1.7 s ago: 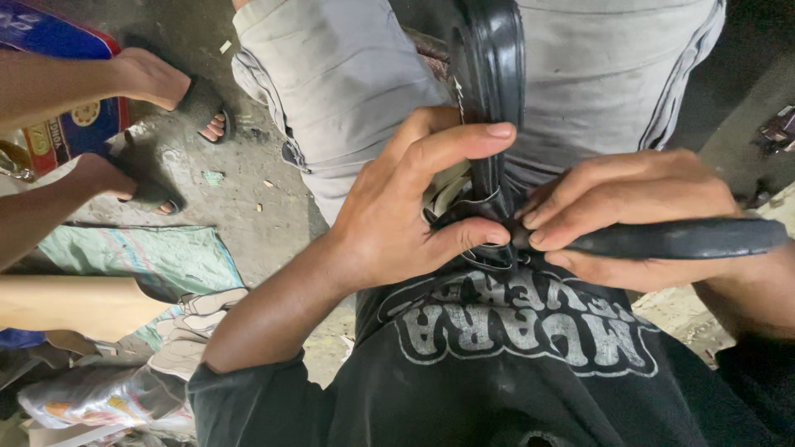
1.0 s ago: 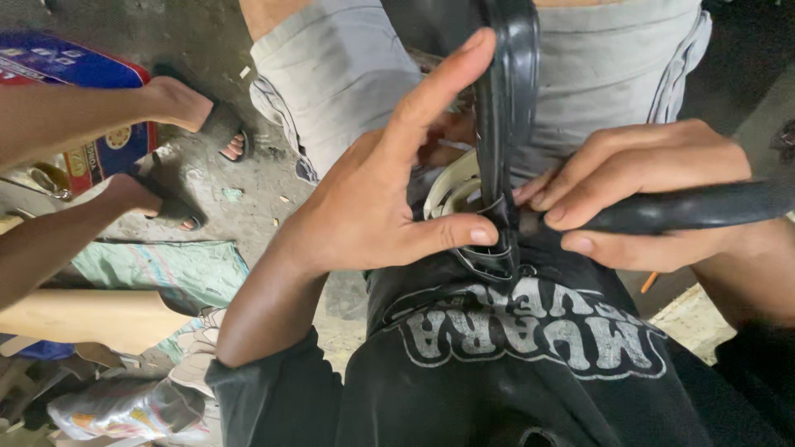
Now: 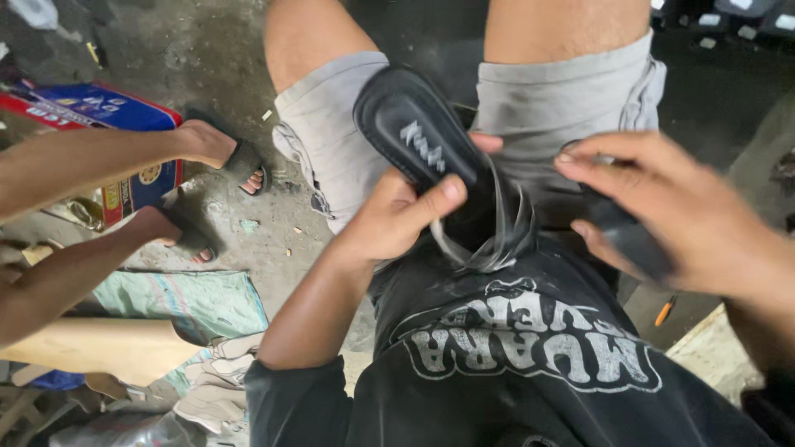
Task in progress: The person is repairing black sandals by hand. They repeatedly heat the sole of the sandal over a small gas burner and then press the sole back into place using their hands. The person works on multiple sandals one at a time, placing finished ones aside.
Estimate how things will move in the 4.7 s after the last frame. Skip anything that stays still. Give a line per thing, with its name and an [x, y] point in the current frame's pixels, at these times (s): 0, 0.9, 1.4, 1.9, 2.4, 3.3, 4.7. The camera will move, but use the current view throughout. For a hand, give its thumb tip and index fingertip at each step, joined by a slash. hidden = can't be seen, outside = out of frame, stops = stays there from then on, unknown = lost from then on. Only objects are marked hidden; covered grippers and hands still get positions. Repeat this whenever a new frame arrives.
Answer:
black strappy sandal: [445, 168] [722, 148] [589, 102] [590, 103] [651, 47] outside outside
black-handled hammer: [617, 226] [588, 196] [588, 196] [588, 196] [588, 196] [588, 196] [542, 199]
left hand: [461, 184]/[478, 128] [466, 141]/[453, 91] [312, 61]/[259, 17] [293, 81]/[229, 46] [320, 106]/[253, 64] outside outside
right hand: [586, 225]/[567, 167] [715, 221]/[781, 170] [612, 200]/[636, 172] [567, 156]/[584, 119] [621, 110]/[647, 93] outside [617, 248]/[629, 235]

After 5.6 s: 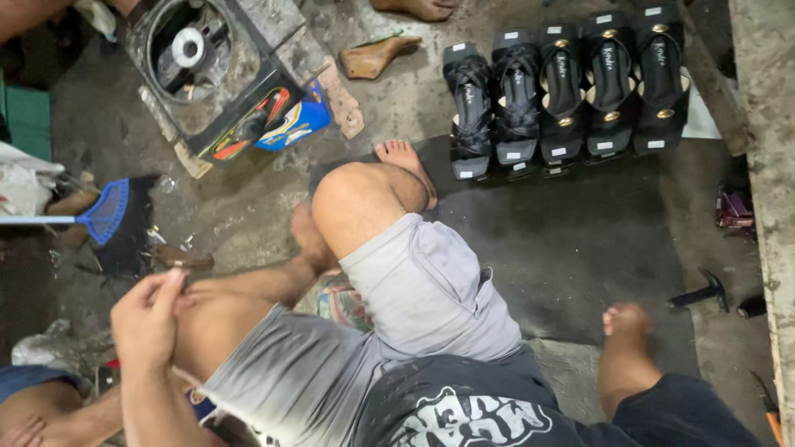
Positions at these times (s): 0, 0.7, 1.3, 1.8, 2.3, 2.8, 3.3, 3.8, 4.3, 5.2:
stack of black strappy sandals: [470, 122] [470, 115] [445, 102] [440, 122] [430, 51] [606, 75] [600, 92] stops
left hand: [177, 277]/[182, 277] [471, 89]/[482, 65] [436, 108]/[433, 103] [424, 113]/[401, 107] [399, 55]/[379, 27] [557, 115]/[560, 78] [468, 100]/[477, 68] [367, 174]/[372, 147] [350, 225]/[369, 212] [69, 16]/[184, 5]
right hand: [600, 290]/[594, 295] [502, 181]/[493, 187] [467, 164]/[475, 145] [464, 123]/[489, 134] [440, 77]/[476, 73] [614, 71]/[687, 30] [545, 131]/[565, 101] [431, 166]/[461, 114] [412, 160]/[453, 132] [247, 407]/[252, 406]

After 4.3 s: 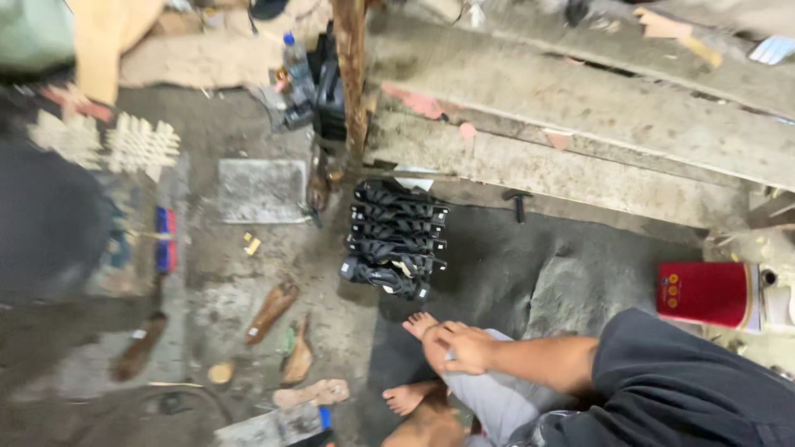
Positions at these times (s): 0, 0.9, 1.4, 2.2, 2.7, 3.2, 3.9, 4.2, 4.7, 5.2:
floral cushioned stool: [493, 390] [493, 390] [493, 390] [496, 409] [530, 418] [675, 432] [745, 398] [729, 375] stops
left hand: [462, 419]/[448, 401] outside outside/[506, 406] [551, 363]/[546, 331] [584, 347]/[573, 321] [621, 370]/[606, 335] outside/[614, 417] outside outside [537, 418]/[516, 415]
right hand: [448, 370]/[433, 339] outside outside [577, 374]/[580, 408] [602, 404]/[583, 407] [726, 436]/[712, 434] [739, 391]/[732, 390] [675, 380]/[666, 377] [633, 391]/[626, 389] [566, 323]/[568, 328]

